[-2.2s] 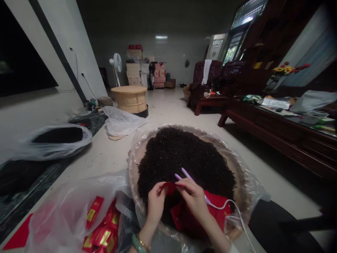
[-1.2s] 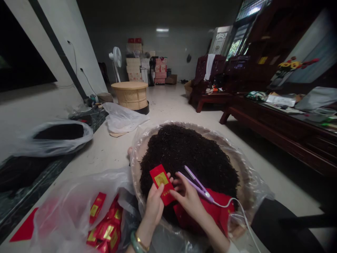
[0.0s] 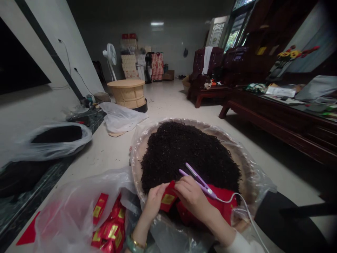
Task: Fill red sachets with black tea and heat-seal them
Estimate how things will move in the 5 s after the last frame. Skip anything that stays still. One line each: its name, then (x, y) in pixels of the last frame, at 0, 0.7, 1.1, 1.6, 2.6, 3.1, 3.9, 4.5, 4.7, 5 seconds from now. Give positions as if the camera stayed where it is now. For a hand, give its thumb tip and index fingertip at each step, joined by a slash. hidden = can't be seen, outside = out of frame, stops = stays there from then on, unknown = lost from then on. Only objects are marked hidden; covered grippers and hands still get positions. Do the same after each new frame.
red sachet with gold label: (169, 197) (168, 191) (169, 192) (167, 186) (154, 183) (139, 180) (143, 181) (155, 180) (161, 178) (161, 179)
handful of black tea leaves: hidden hidden hidden hidden hidden hidden hidden (174, 164) (173, 162) (168, 170)
left hand: (169, 184)/(175, 187) (167, 184)/(170, 185) (167, 184)/(172, 183) (168, 197)/(173, 179) (153, 186)/(152, 172) (143, 180)/(137, 174) (145, 180)/(143, 174) (157, 182)/(155, 171) (162, 181)/(159, 169) (163, 182)/(160, 171)
right hand: (175, 187)/(174, 194) (167, 198)/(169, 202) (166, 197)/(166, 203) (168, 189)/(160, 188) (170, 162)/(157, 170) (146, 186)/(145, 169) (157, 190)/(153, 182) (171, 167)/(169, 163) (170, 167)/(168, 161) (166, 176)/(159, 166)

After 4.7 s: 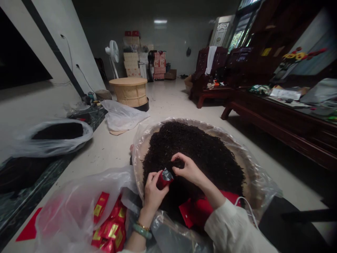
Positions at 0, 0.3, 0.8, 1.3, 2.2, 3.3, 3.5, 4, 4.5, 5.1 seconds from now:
red sachet with gold label: (164, 179) (164, 180) (160, 179) (156, 181) (165, 180) (174, 188) (172, 188) (172, 195) (172, 195) (166, 187)
handful of black tea leaves: (178, 164) (172, 171) (166, 171) hidden hidden hidden hidden hidden hidden hidden
left hand: (165, 182)/(163, 170) (166, 183)/(163, 171) (162, 180)/(159, 170) (159, 181)/(155, 170) (167, 185)/(162, 169) (182, 204)/(177, 190) (179, 205)/(175, 188) (177, 215)/(175, 196) (176, 214)/(174, 195) (173, 199)/(169, 187)
right hand: (174, 168)/(172, 162) (171, 178)/(163, 167) (175, 178)/(164, 166) (178, 185)/(172, 187) (167, 177)/(167, 180) (174, 174)/(177, 182) (179, 173)/(174, 177) (178, 192)/(172, 195) (178, 192)/(170, 196) (179, 167)/(175, 162)

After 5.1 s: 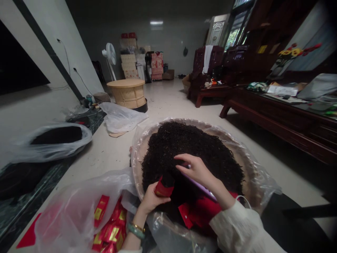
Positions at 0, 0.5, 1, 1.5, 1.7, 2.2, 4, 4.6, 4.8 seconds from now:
red sachet with gold label: (164, 188) (167, 188) (169, 194) (170, 193) (170, 193) (174, 201) (177, 208) stops
purple corded heat sealer: (200, 184) (200, 184) (200, 184) (200, 184) (200, 184) (200, 184) (192, 190) stops
left hand: (172, 200)/(168, 187) (175, 200)/(170, 188) (172, 203)/(172, 183) (170, 182)/(171, 180) (170, 180)/(171, 180) (183, 194)/(179, 188) (180, 189)/(180, 187) (181, 189)/(179, 183) (173, 181)/(177, 183)
right hand: (177, 168)/(173, 163) (166, 189)/(171, 189) (170, 186)/(177, 192) (171, 184)/(176, 185) (173, 180)/(178, 186) (174, 182)/(176, 187) (180, 190)/(176, 187) (181, 192)/(177, 187) (182, 193)/(177, 189)

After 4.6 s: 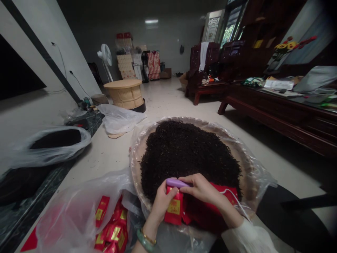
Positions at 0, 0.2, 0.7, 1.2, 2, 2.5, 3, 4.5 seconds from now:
red sachet with gold label: (174, 205) (173, 206) (172, 206) (172, 208) (174, 211) (137, 200) (106, 235) (106, 235)
red sachet with gold label: hidden hidden hidden hidden hidden hidden (183, 210) (175, 198)
purple corded heat sealer: (190, 187) (189, 187) (188, 188) (189, 189) (201, 186) stops
left hand: (177, 187)/(177, 180) (170, 179)/(175, 180) (171, 179)/(174, 182) (170, 182)/(178, 182) (176, 185)/(175, 193) (165, 186)/(169, 186) (174, 200)/(176, 203) (171, 191)/(173, 189)
right hand: (178, 189)/(174, 184) (179, 190)/(174, 186) (176, 190)/(174, 188) (177, 192)/(173, 187) (175, 188)/(179, 198) (167, 184)/(158, 188) (184, 187)/(178, 186) (183, 187)/(180, 189)

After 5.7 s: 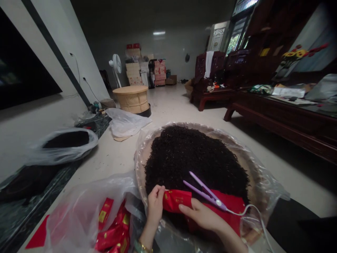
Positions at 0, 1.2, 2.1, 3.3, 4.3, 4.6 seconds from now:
red sachet with gold label: (177, 201) (174, 197) (145, 186) (165, 180) stops
handful of black tea leaves: hidden hidden hidden (175, 170) (171, 172) (168, 175)
left hand: (163, 184)/(166, 192) (169, 205)/(175, 189) (150, 186)/(141, 179) (168, 182)/(163, 174) stops
right hand: (177, 204)/(172, 201) (167, 200)/(168, 208) (160, 200)/(155, 185) (175, 175)/(168, 166) (173, 176)/(165, 165) (171, 182)/(166, 173)

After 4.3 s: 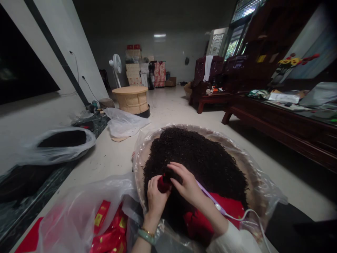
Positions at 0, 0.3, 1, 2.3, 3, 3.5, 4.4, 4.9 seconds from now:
red sachet with gold label: (164, 183) (165, 183) (166, 186) (165, 198) (157, 195) (162, 198) (163, 196) (167, 196)
left hand: (165, 185)/(162, 177) (166, 184)/(162, 176) (167, 187)/(162, 177) (157, 213)/(163, 187) (162, 203)/(159, 184) (162, 201)/(162, 190) (163, 202)/(163, 188) (172, 203)/(168, 182)
right hand: (173, 179)/(165, 167) (171, 185)/(166, 176) (169, 193)/(166, 187) (179, 197)/(172, 186) (170, 199)/(167, 197) (178, 189)/(172, 185) (174, 187)/(165, 184) (171, 184)/(171, 189)

